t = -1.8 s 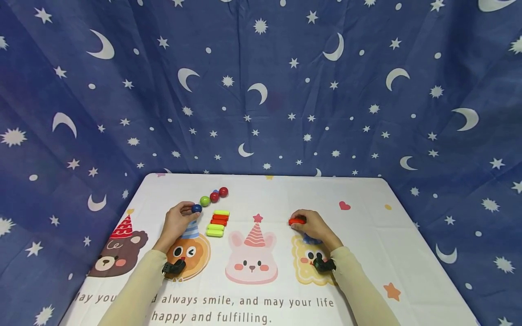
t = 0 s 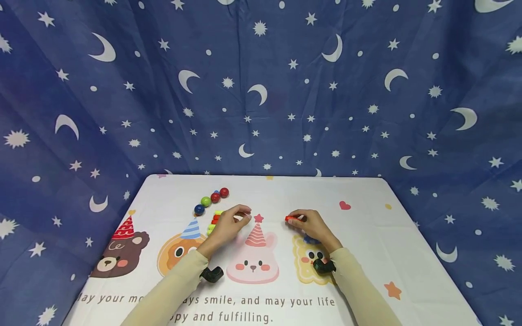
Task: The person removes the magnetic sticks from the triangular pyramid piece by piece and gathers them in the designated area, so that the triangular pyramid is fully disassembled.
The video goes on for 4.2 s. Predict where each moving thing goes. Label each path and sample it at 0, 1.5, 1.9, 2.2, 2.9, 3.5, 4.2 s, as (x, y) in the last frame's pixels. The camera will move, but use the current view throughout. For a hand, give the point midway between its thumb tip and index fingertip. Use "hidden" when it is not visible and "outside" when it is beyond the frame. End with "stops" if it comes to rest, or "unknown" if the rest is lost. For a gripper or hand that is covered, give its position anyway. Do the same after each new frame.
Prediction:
red magnetic stick: (294, 218) (284, 223) (284, 223) (281, 223) (266, 224) (238, 226) (218, 235)
left hand: (249, 213) (279, 223) (281, 224) (279, 224) (264, 225) (236, 228) (215, 235)

